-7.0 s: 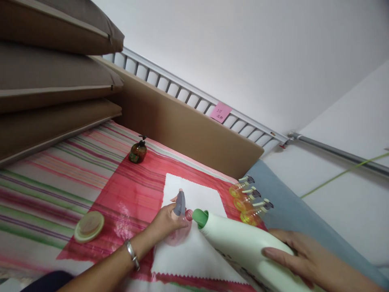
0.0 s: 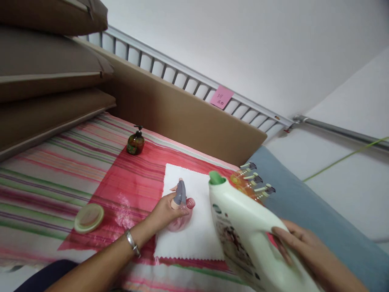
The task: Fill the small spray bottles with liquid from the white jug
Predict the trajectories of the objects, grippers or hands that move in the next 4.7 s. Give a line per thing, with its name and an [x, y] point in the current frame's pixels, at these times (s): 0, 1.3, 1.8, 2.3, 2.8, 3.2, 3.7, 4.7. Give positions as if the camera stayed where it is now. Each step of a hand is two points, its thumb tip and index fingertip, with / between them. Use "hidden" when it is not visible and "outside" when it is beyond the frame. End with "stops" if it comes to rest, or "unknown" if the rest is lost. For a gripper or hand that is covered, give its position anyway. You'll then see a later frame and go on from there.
grey and pink spray head: [179, 194] [179, 196] [213, 173] [240, 181] [227, 184] [196, 193] [196, 200] [197, 197]
left hand: [188, 213]/[185, 204] [189, 212]/[188, 201] [187, 215]/[184, 199] [187, 215]/[186, 200] [187, 214]/[186, 200] [187, 214]/[186, 199] [188, 214]/[186, 197] [189, 217]/[193, 199]

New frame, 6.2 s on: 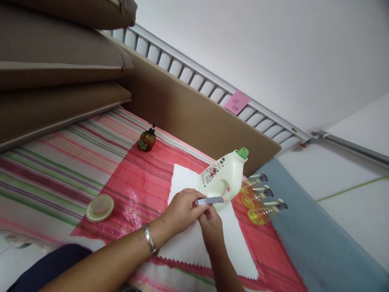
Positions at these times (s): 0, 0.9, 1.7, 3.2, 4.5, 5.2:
left hand: [207, 204]/[212, 203] [206, 200]/[207, 203] [208, 204]/[209, 205] [208, 214]/[210, 204] [210, 215]/[203, 203] [209, 217]/[208, 211]
right hand: [195, 206]/[195, 200] [199, 207]/[196, 200] [197, 207]/[198, 197] [217, 226]/[216, 210] [203, 206]/[207, 209] [205, 205]/[214, 212]

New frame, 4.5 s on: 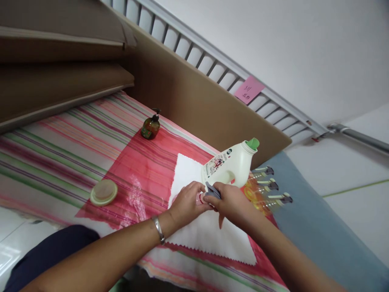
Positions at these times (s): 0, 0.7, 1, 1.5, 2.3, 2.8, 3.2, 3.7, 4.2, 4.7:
left hand: [214, 205]/[207, 193] [213, 207]/[212, 201] [216, 212]/[211, 204] [212, 211]/[214, 203] [211, 213]/[215, 198] [210, 212]/[210, 197] [210, 210]/[212, 199] [209, 213]/[212, 203] [211, 212]/[210, 196] [209, 212]/[207, 199]

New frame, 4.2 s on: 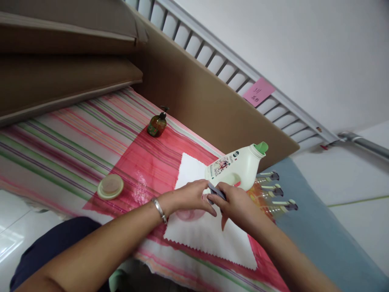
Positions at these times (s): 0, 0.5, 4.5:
left hand: [216, 213]/[216, 197] [214, 213]/[212, 200] [85, 190]/[81, 193]

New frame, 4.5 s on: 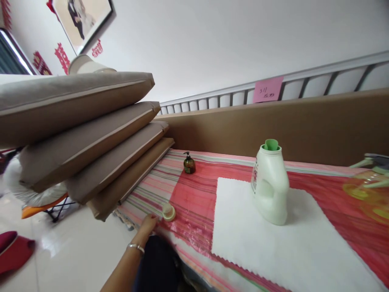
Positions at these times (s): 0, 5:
amber pump bottle: [189, 165] [239, 233]
left hand: [159, 215]/[158, 218] [243, 243]/[235, 218]

